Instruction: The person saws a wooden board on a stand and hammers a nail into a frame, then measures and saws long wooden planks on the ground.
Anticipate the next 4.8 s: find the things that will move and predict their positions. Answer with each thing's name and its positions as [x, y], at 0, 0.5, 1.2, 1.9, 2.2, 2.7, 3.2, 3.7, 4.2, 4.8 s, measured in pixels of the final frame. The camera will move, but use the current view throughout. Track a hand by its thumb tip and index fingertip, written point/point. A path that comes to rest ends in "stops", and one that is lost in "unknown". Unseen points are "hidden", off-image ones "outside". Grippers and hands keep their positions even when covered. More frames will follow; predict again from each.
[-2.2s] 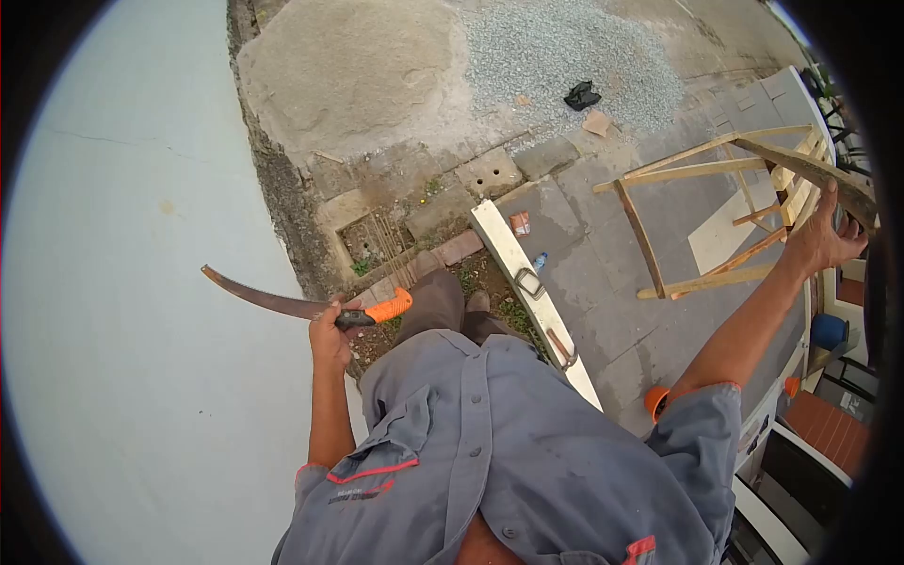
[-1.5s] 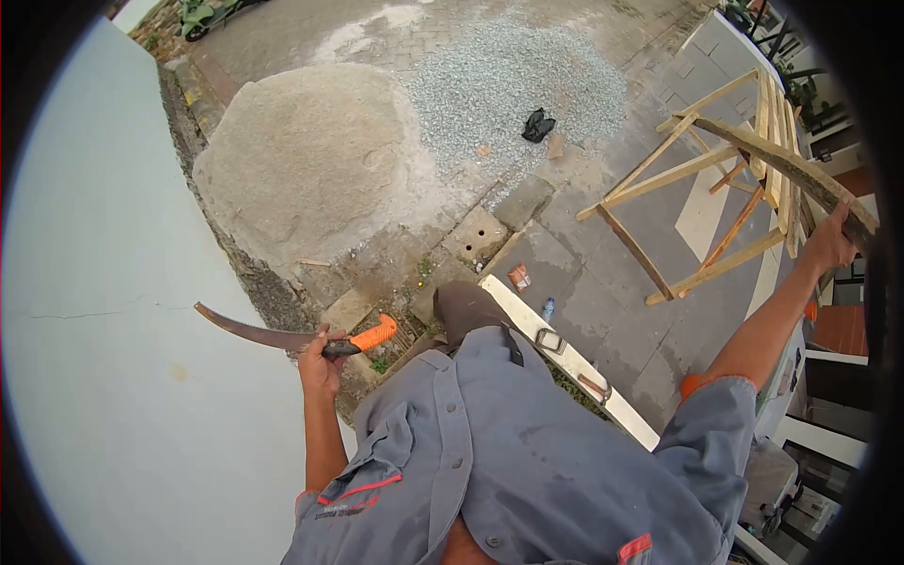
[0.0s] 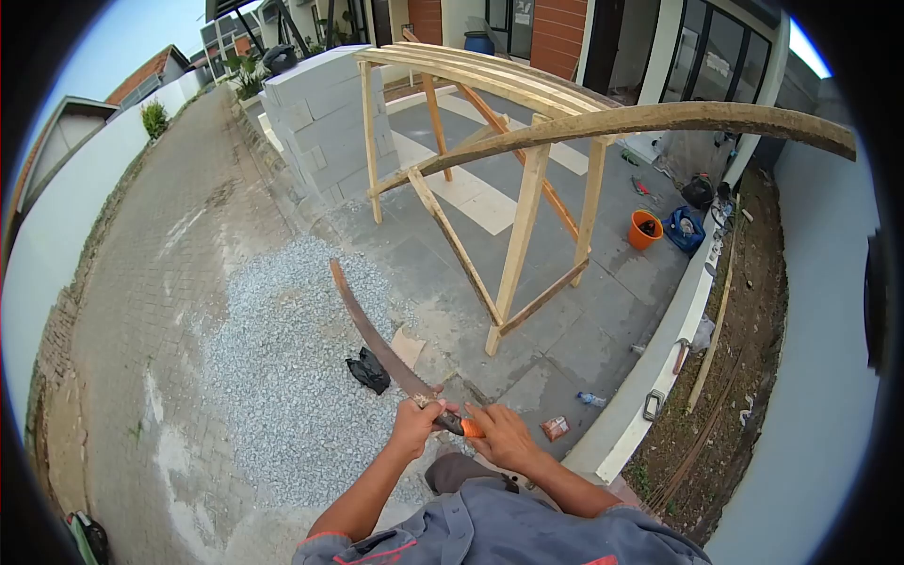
curved pruning saw with orange handle: [395, 367] [427, 249] [553, 162] [554, 166] [557, 164] [555, 163] [553, 199] [553, 193] [549, 198] [546, 144]
left hand: [440, 398]/[438, 386] [446, 306]/[450, 301] [527, 132]/[527, 130] [536, 129]/[531, 139] [535, 129]/[532, 140] [544, 132]/[531, 138] [539, 132]/[531, 139] stops
right hand: [474, 443]/[471, 406] [445, 337]/[451, 302] [548, 215]/[557, 213] [540, 212]/[550, 216] [541, 211]/[550, 218] [543, 211]/[551, 217] [544, 254]/[550, 254] [551, 243]/[558, 242] [552, 254]/[558, 254] [552, 197]/[560, 195]

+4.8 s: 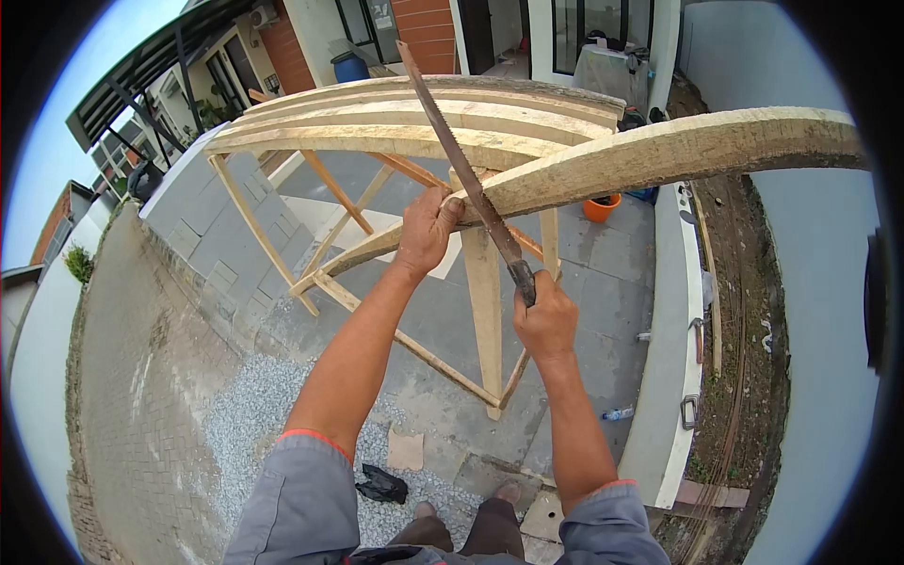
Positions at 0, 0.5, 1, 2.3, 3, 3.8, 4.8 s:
curved pruning saw with orange handle: [483, 206] [510, 251] [520, 293] [493, 237] [506, 272] [516, 295] [514, 244]
wooden board piece: [685, 147] [685, 147] [685, 147] [711, 132] [698, 131] [691, 126] [679, 130]
left hand: [460, 200]/[456, 204] [460, 201]/[453, 208] [460, 202]/[453, 203] [676, 206]/[658, 142] [675, 209]/[663, 148] [674, 199]/[660, 143] [662, 172]/[642, 126]
right hand: [523, 293]/[536, 290] [546, 346]/[555, 347] [547, 376]/[557, 377] [510, 311]/[536, 273] [528, 348]/[552, 319] [546, 366]/[565, 339] [544, 315]/[557, 293]

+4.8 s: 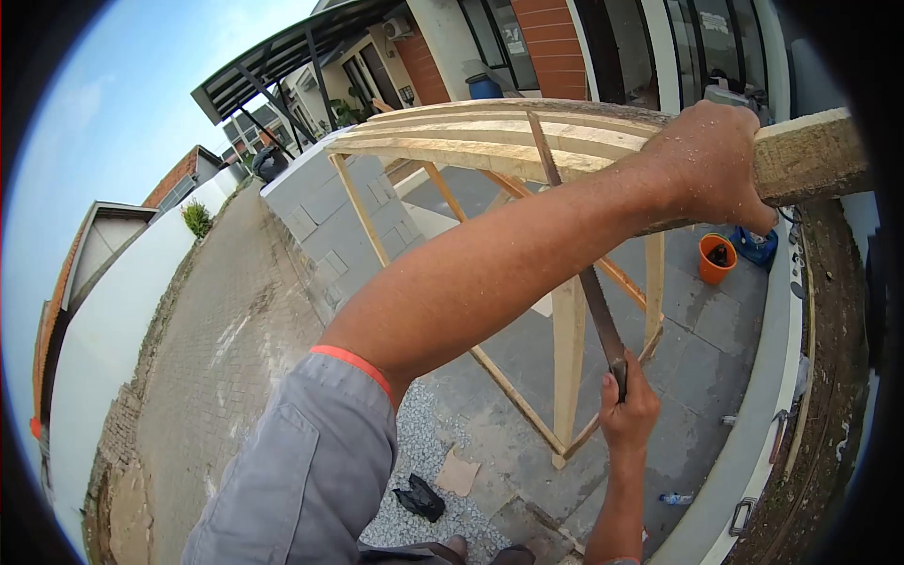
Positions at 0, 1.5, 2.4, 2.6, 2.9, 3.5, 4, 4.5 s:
curved pruning saw with orange handle: [592, 290] [581, 268] [580, 244] [612, 330] [588, 251] [618, 329] [619, 330] [631, 318]
wooden board piece: [770, 162] [742, 141] [757, 144] [760, 146] [757, 147] [765, 149] [766, 147] [762, 134]
left hand: [752, 220]/[732, 160] [768, 215]/[760, 179] [762, 210]/[739, 169] [764, 219]/[737, 175] [764, 211]/[730, 167] [763, 209]/[730, 168] [757, 206]/[726, 168] [752, 189]/[722, 153]
right hand: [608, 375]/[628, 353] [596, 339]/[625, 356] [600, 319]/[625, 336] [622, 387]/[641, 400] [604, 324]/[630, 344] [631, 402]/[652, 415] [631, 404]/[649, 415] [646, 382]/[659, 396]

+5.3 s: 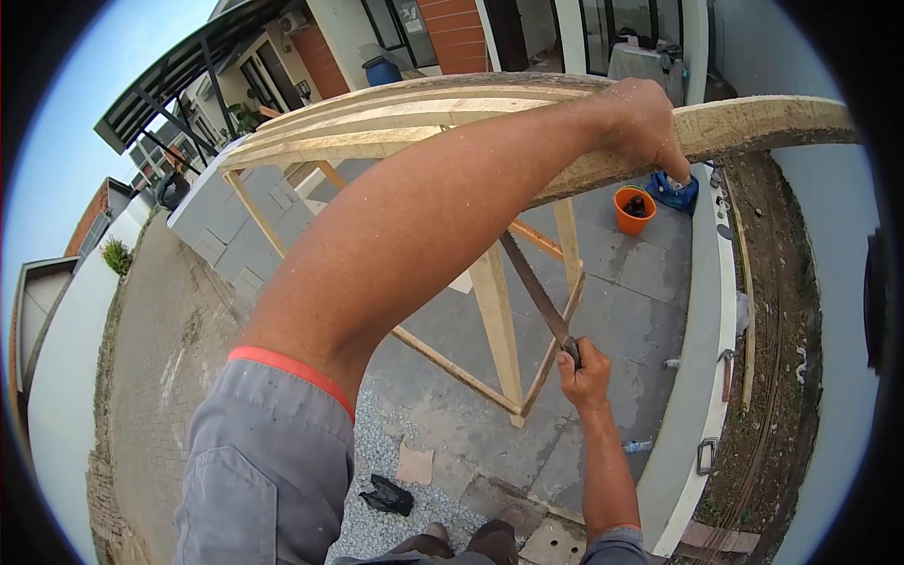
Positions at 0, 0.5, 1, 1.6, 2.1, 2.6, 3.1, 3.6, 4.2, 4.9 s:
curved pruning saw with orange handle: [534, 287] [471, 213] [432, 108] stops
wooden board piece: [685, 134] [305, 26] [186, 162] [624, 244] [657, 336] [649, 276] [635, 198] [596, 214] [583, 231] [592, 259]
left hand: [672, 182]/[643, 143] outside [218, 219]/[217, 203] [451, 385]/[463, 331] [582, 388]/[572, 360] [594, 338]/[575, 318] [641, 244]/[625, 243] [614, 236]/[601, 237] [616, 226]/[607, 228] [634, 232]/[622, 241]
right hand: [553, 347]/[573, 356] [503, 309]/[525, 307] [430, 115]/[448, 113] unknown

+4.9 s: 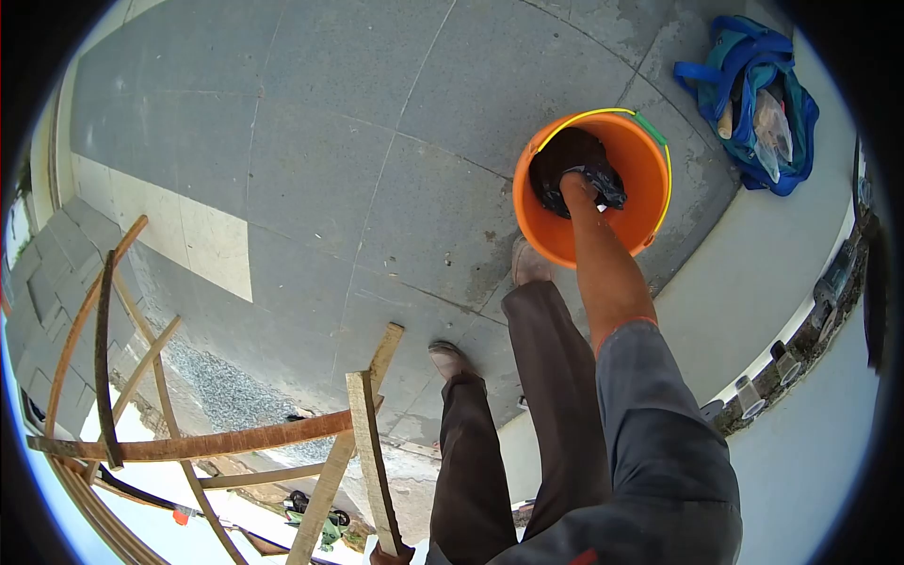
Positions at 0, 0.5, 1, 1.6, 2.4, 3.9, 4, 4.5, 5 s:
wooden board piece: [373, 473] [372, 470] [360, 467] [349, 497] outside [360, 551] [344, 554] [318, 554] [309, 561]
claw hammer with reddish handle: hidden hidden hidden hidden hidden [534, 496] [532, 504] [495, 530] [530, 524]
small metal nails: hidden hidden [598, 201] [580, 449] [535, 560] hidden hidden hidden hidden
left hand: [412, 550]/[395, 540] [415, 550]/[399, 541] [401, 548]/[385, 535] [390, 555]/[381, 551] outside [365, 559]/[358, 550] [360, 560]/[352, 552] [349, 557]/[338, 549] [334, 562]/[322, 555]
right hand: [563, 177]/[577, 178] [566, 176]/[574, 181] [595, 200]/[591, 202] [597, 451]/[596, 446] outside/[521, 563] [524, 497]/[538, 497] [523, 506]/[538, 505] [492, 531]/[491, 531] [524, 526]/[522, 524]

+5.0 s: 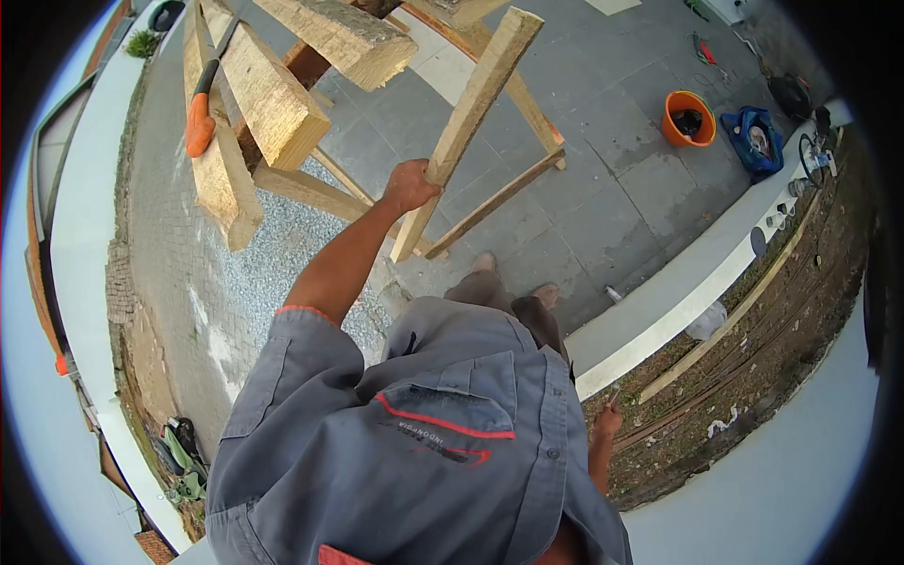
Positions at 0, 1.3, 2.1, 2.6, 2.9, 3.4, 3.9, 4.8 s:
wooden board piece: [459, 130] [406, 123] [424, 98] [430, 96] [430, 96] [430, 96] [434, 90] [437, 91]
claw hammer with reddish handle: [612, 404] [542, 240] [449, 139] [447, 140] [448, 136] [448, 133] [451, 139] [450, 145]
small metal nails: hidden hidden [436, 159] [427, 163] [396, 136] [427, 140] [444, 41] [459, 15]
left hand: [441, 194]/[432, 179] [409, 174]/[395, 162] [423, 181]/[429, 174] [415, 144]/[414, 149] [393, 130]/[398, 131] [426, 141]/[424, 142] [433, 41]/[437, 34] [447, 18]/[452, 19]
right hand: [605, 405]/[601, 404] [538, 271]/[533, 273] [449, 174]/[450, 171] [449, 167]/[446, 146] [442, 165]/[441, 161] [443, 167]/[442, 147] [452, 177]/[459, 146] [449, 182]/[456, 149]

